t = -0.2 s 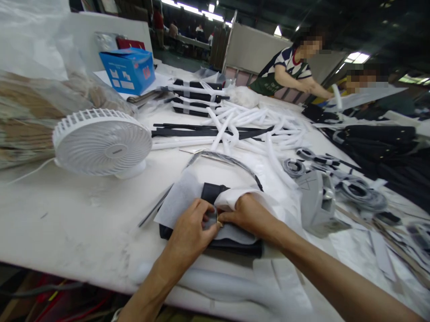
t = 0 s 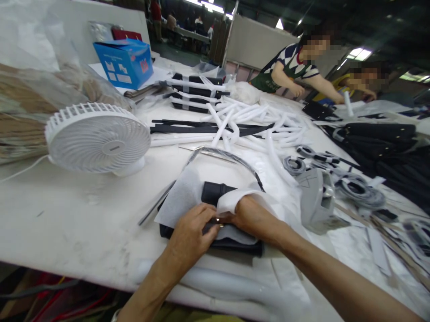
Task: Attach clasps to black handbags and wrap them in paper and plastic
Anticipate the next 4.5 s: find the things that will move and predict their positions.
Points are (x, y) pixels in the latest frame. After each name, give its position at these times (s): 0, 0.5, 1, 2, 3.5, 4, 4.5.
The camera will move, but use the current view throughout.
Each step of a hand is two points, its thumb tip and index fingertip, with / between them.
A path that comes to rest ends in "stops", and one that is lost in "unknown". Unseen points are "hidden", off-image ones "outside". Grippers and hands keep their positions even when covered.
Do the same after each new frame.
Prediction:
black handbag with gold clasp: (210, 215) (210, 218) (207, 217) (218, 218) (216, 211) stops
thin white plastic wrap: (239, 199) (235, 199) (228, 197) (274, 210) (162, 161) (135, 187) (133, 187)
left hand: (215, 223)/(219, 222) (213, 225)/(221, 224) (204, 224)/(214, 215) (223, 222)/(239, 223) unknown
right hand: (223, 216)/(221, 215) (224, 222)/(225, 218) (220, 224)/(225, 216) (274, 233)/(274, 233) (188, 163)/(176, 163) (125, 200)/(102, 216) (94, 281)/(98, 283)

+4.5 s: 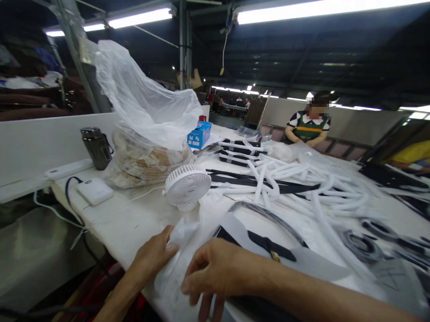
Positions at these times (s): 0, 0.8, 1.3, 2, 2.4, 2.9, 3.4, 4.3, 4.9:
black handbag with gold clasp: (275, 264) (275, 264) (275, 264) (275, 264) (275, 264) (268, 270) (269, 274) (268, 266) (276, 272)
thin white plastic wrap: (207, 222) (203, 221) (205, 228) (210, 214) (218, 209) (213, 221) stops
right hand: (186, 284)/(186, 289) (214, 206)/(212, 207) (214, 214)/(206, 217) (232, 190)/(234, 182) (275, 195)/(264, 190) outside/(285, 283) (304, 320)/(286, 294) (288, 312)/(272, 282) outside/(288, 299)

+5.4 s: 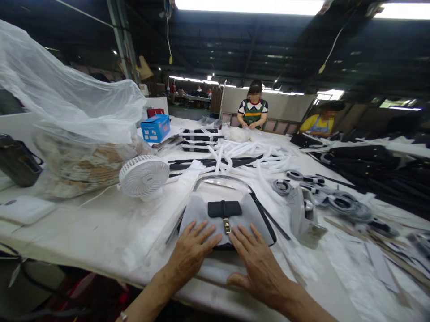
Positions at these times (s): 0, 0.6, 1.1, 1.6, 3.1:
black handbag with gold clasp: (225, 220) (224, 219) (224, 216) (222, 216) (219, 209)
white foam tube: (218, 271) (222, 272) (224, 249) (222, 242) (219, 230)
left hand: (209, 245)/(221, 237) (206, 240)/(223, 233) (207, 236)/(224, 231) (209, 240)/(223, 232) (213, 229)/(225, 219)
right hand: (227, 276)/(227, 235) (233, 283)/(225, 277) (230, 256)/(224, 255) (235, 236)/(226, 221) (235, 238)/(232, 217)

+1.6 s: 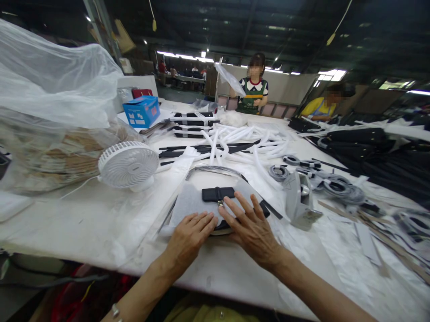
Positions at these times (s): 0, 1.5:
white foam tube: (216, 231) (214, 218)
left hand: (203, 230)/(218, 221) (207, 218)/(220, 208)

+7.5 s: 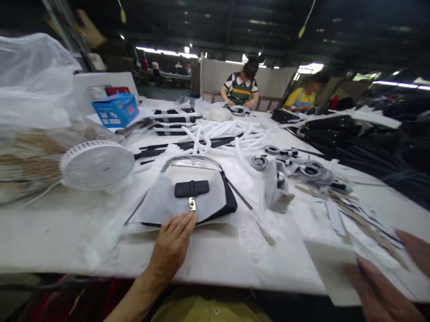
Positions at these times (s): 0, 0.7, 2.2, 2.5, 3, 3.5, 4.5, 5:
black handbag with gold clasp: (190, 198) (182, 201) (184, 198) (183, 197) (188, 195) (188, 197) (188, 197) (191, 199)
white foam tube: (161, 227) (145, 228) (143, 228) stops
white rectangular foam pad: (333, 270) (180, 205) (181, 203) (180, 204) (180, 201) (186, 201) (188, 203) (190, 204)
left hand: (185, 229)/(200, 216) (185, 233)/(197, 217) (185, 231)/(196, 218) (185, 231)/(196, 218) (181, 219)/(191, 203) (184, 218)/(188, 202) (185, 219)/(191, 207) (188, 227)/(193, 211)
right hand: (350, 278)/(342, 259) (171, 199)/(171, 198) (195, 213)/(188, 202) (194, 216)/(186, 202) (192, 212)/(188, 203) (194, 212)/(188, 203) (203, 211)/(191, 207) (202, 243)/(194, 209)

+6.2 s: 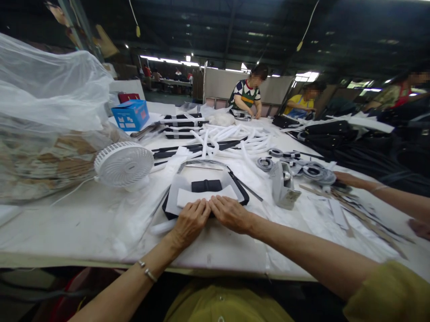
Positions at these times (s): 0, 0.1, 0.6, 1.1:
white foam tube: (165, 226) (163, 227) (163, 222) (165, 198)
left hand: (204, 213)/(209, 204) (204, 213)/(209, 204) (202, 212)/(210, 202) (200, 201)/(207, 198)
right hand: (215, 211)/(208, 203) (215, 210)/(209, 202) (215, 211)/(209, 200) (216, 202)/(212, 194)

